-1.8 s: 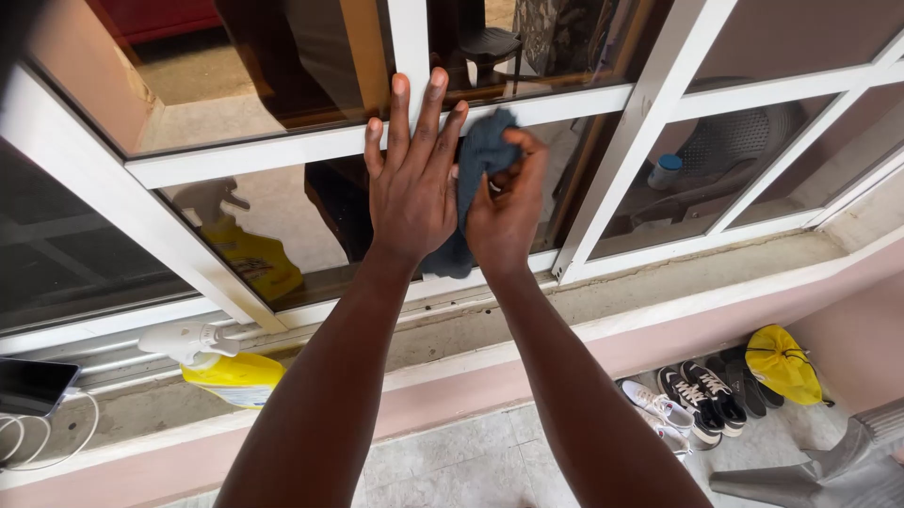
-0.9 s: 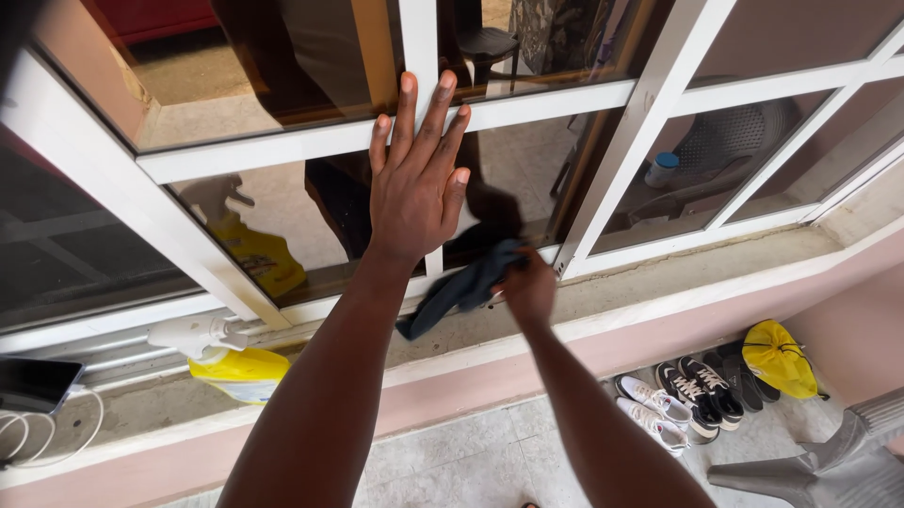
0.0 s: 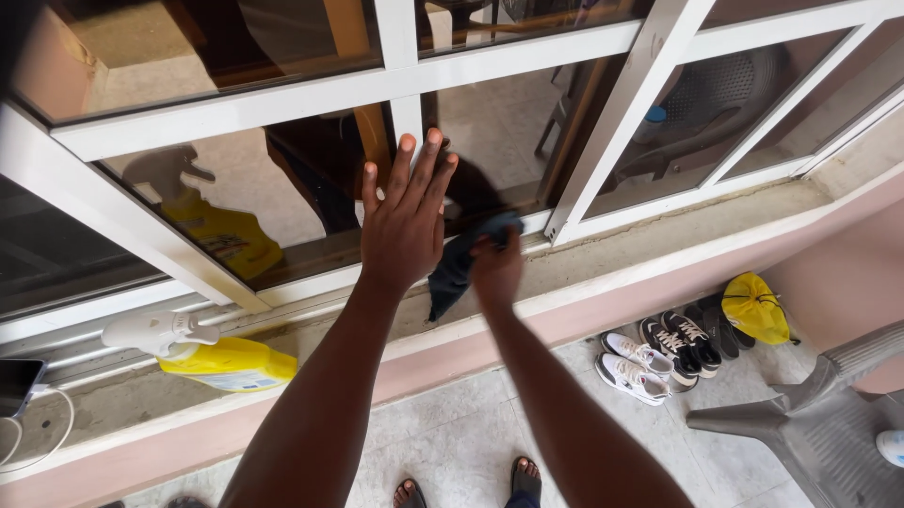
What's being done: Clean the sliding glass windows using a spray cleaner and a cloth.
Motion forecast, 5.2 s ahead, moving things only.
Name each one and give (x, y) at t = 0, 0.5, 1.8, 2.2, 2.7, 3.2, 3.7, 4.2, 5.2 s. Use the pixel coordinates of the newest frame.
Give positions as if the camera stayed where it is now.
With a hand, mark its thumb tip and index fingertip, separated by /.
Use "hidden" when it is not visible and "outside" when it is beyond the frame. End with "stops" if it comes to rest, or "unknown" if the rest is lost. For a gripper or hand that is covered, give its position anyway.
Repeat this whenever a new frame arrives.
dark blue cleaning cloth: (460, 260) (470, 261) (495, 229) (501, 156) (472, 99) (426, 108) (421, 143) (454, 148) (500, 167)
left hand: (434, 202)/(451, 156) (436, 206)/(455, 161) (436, 213)/(455, 159) (404, 119)/(433, 38) (381, 112)/(411, 40) (375, 122)/(408, 49) (376, 123)/(405, 58) (393, 127)/(420, 66) (409, 125)/(426, 61)
right hand: (484, 240)/(496, 223) (479, 244)/(501, 226) (507, 218)/(537, 192) (519, 158)/(573, 107) (454, 121)/(518, 77) (423, 125)/(439, 75) (446, 153)/(447, 95) (478, 151)/(468, 87) (526, 157)/(579, 87)

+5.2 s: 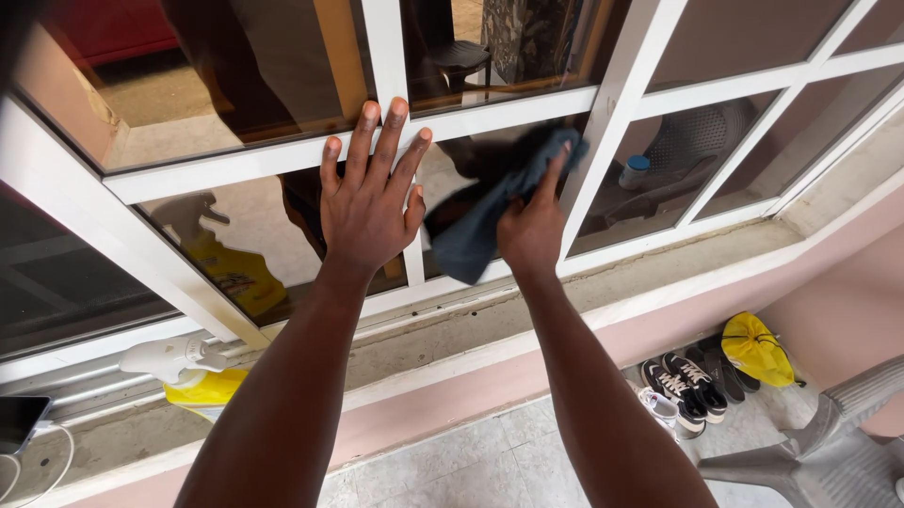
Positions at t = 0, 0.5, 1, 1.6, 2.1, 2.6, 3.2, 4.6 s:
dark blue cleaning cloth: (492, 212) (476, 186) (483, 182) (456, 167) (429, 183) (427, 184) (455, 184) (458, 190)
right hand: (514, 202)/(557, 144) (506, 160)/(579, 122) (505, 148)/(583, 126) (447, 188)/(488, 144) (431, 192)/(433, 158) (428, 195)/(423, 165) (495, 188)/(485, 142) (476, 188)/(477, 147)

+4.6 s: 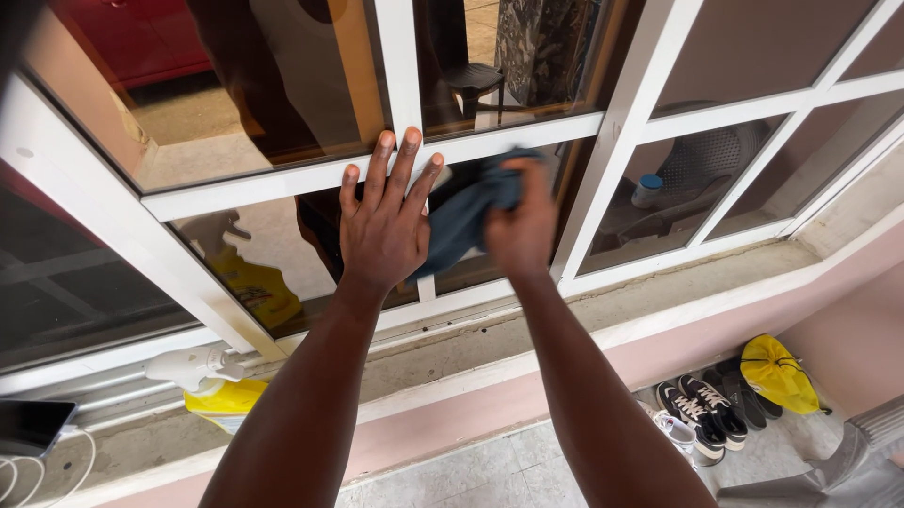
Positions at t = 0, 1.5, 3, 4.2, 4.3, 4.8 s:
dark blue cleaning cloth: (470, 209) (503, 245) (480, 182) (453, 186) (452, 188) (514, 219)
left hand: (414, 205)/(439, 157) (422, 197)/(440, 150) (421, 194)/(438, 146) (420, 194)/(436, 149) (422, 194)/(435, 150) (440, 202)/(432, 149)
right hand: (488, 207)/(489, 169) (508, 250)/(551, 205) (462, 202)/(535, 144) (451, 211)/(468, 175) (452, 206)/(463, 172) (500, 227)/(536, 207)

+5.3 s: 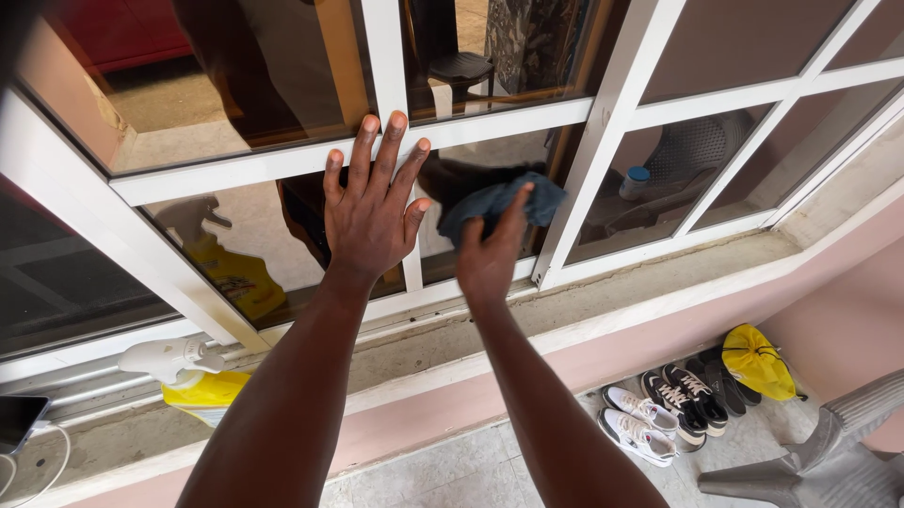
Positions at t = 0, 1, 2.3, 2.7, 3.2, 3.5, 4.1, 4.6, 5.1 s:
dark blue cleaning cloth: (489, 203) (442, 203) (497, 187) (495, 254) (480, 236) (480, 210) (436, 199) (428, 254) (451, 191)
right hand: (482, 218)/(541, 183) (437, 219)/(435, 176) (498, 200)/(551, 184) (484, 267)/(541, 230) (485, 246)/(524, 199) (471, 233)/(507, 180) (430, 220)/(429, 193) (436, 258)/(430, 233) (443, 235)/(448, 185)

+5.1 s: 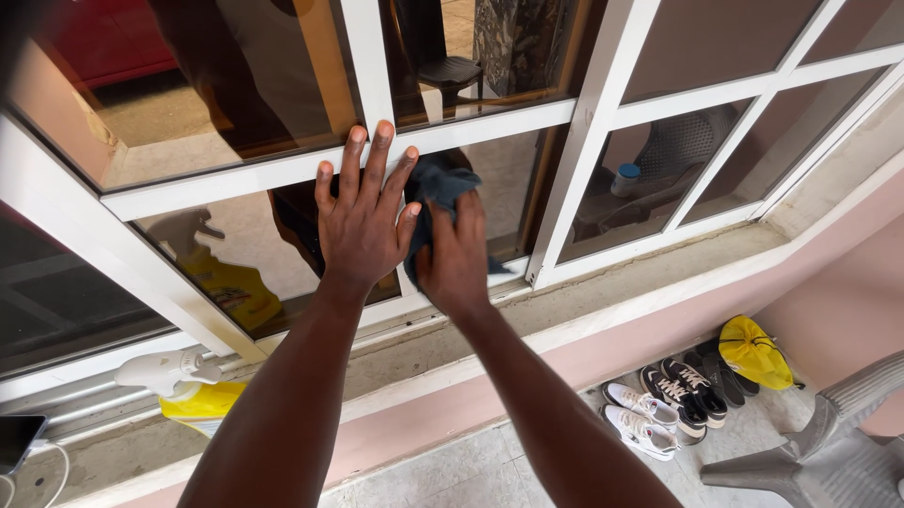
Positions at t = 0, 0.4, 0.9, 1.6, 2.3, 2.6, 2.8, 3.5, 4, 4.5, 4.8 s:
dark blue cleaning cloth: (439, 195) (481, 244) (428, 199) (294, 217) (225, 262) (308, 226) (215, 244) (229, 314) (244, 325) (262, 299) (278, 278)
left hand: (413, 197)/(410, 149) (414, 198)/(409, 148) (401, 201)/(409, 160) (150, 181)/(140, 120) (164, 213)/(140, 144) (163, 212)/(137, 148) (162, 208)/(139, 146) (152, 198)/(148, 145) (177, 203)/(156, 148) (192, 202)/(160, 146) (190, 206)/(147, 143)
right hand: (433, 239)/(436, 189) (468, 266)/(521, 222) (445, 186)/(464, 162) (292, 239)/(297, 201) (222, 272)/(224, 232) (318, 220)/(327, 192) (201, 274)/(189, 250) (220, 310)/(226, 290) (236, 323)/(242, 303) (262, 274)/(280, 260) (279, 239)/(300, 225)

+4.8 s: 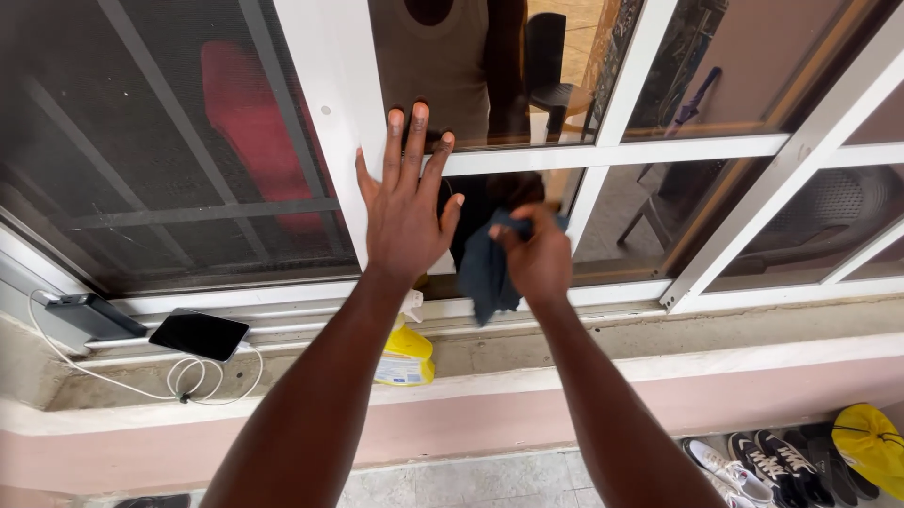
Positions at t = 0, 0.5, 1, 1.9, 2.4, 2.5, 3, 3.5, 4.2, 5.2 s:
dark blue cleaning cloth: (486, 262) (516, 278) (503, 289) (535, 215) (530, 238) (540, 205) (522, 256) (510, 281) (531, 220) (505, 295)
left hand: (459, 191)/(450, 137) (517, 198)/(532, 142) (501, 204)/(528, 144) (495, 210)/(529, 146) (492, 216)/(525, 150) (493, 215)/(527, 149) (492, 217)/(526, 148) (492, 217)/(527, 148) (496, 219)/(534, 153) (441, 199)/(468, 158)
right hand: (495, 229)/(515, 221) (527, 247)/(553, 233) (518, 272)/(533, 261) (548, 206)/(566, 188) (546, 232)/(559, 200) (553, 202)/(574, 172) (535, 236)/(556, 218) (520, 264)/(538, 245) (541, 211)/(558, 186) (513, 272)/(534, 258)

